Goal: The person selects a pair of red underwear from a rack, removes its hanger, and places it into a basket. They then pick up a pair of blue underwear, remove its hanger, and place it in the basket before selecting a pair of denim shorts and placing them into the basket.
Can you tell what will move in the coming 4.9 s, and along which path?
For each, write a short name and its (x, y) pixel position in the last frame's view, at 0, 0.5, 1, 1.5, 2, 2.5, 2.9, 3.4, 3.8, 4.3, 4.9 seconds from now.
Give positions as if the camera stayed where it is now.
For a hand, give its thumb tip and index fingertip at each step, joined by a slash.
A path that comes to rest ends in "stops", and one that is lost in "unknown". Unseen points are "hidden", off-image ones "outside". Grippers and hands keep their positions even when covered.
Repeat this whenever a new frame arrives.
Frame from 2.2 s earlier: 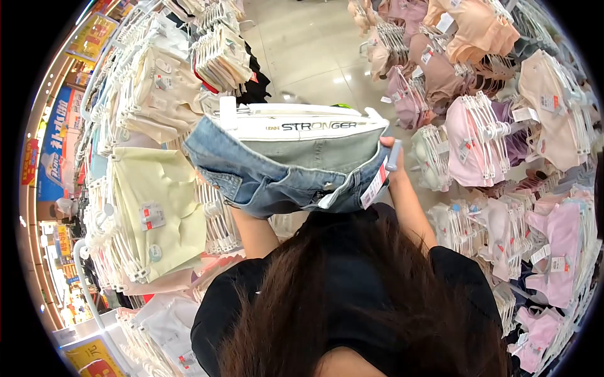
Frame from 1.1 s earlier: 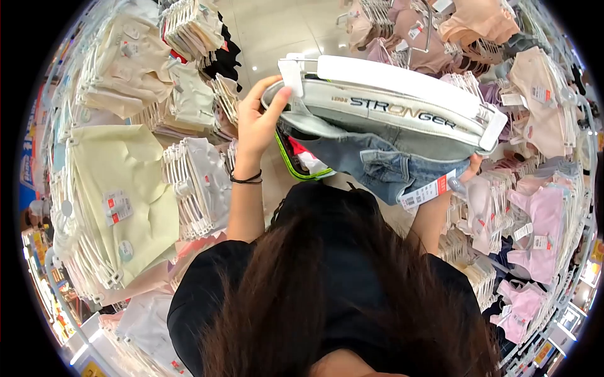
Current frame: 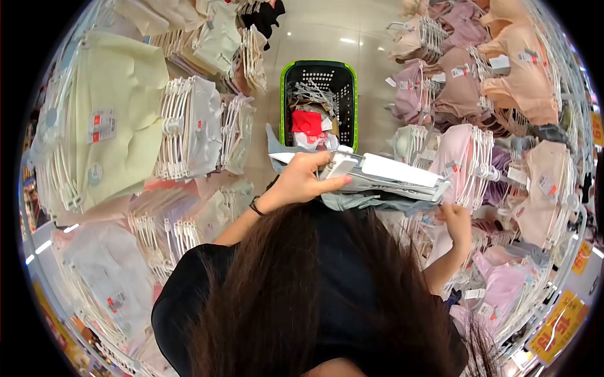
blue denim shorts on a white clip hanger: (377, 187) (373, 184) (377, 175) (395, 172) (368, 152) (335, 144) (341, 142) (387, 155) (384, 157) (381, 157) (369, 158)
left hand: (347, 179)/(340, 166) (366, 173)/(350, 159) (357, 153)/(351, 147) (377, 165)/(362, 137) (321, 133)/(320, 130) (225, 112)/(248, 104) (236, 113)/(256, 108) (379, 129)/(373, 127) (360, 134)/(350, 102) (345, 127)/(344, 99) (319, 121)/(312, 90)
right hand: (443, 203)/(440, 210) (367, 162)/(369, 147) (379, 156)/(387, 142) (403, 143)/(403, 129) (437, 123)/(439, 116) (406, 131)/(398, 127) (420, 127)/(412, 121) (394, 128)/(386, 108) (396, 139)/(393, 118) (392, 139)/(392, 120) (373, 146)/(384, 124)

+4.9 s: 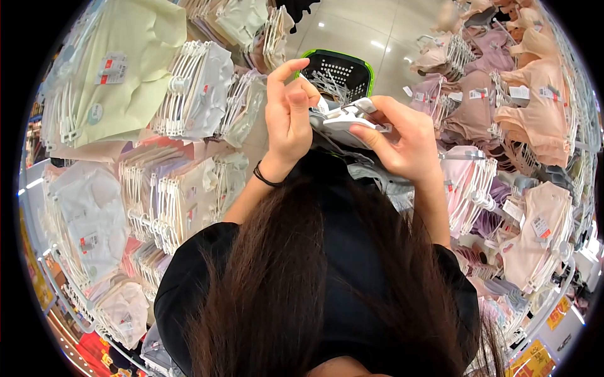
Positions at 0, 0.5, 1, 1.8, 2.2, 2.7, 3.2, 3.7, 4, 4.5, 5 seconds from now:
blue denim shorts on a white clip hanger: (347, 141) (350, 141) (346, 134) (339, 138) (325, 134) (347, 165) (364, 344) outside outside outside outside
left hand: (300, 91)/(304, 63) (308, 80)/(313, 66) (311, 81)/(314, 66) (314, 89)/(318, 76) (322, 133)/(311, 90) (328, 154)/(340, 137) (350, 326)/(367, 315) outside outside outside outside
right hand: (355, 130)/(372, 110) (360, 111)/(363, 100) (369, 122)/(370, 99) (352, 130)/(359, 102) (356, 147)/(349, 140) (361, 185)/(379, 174) outside outside outside outside outside

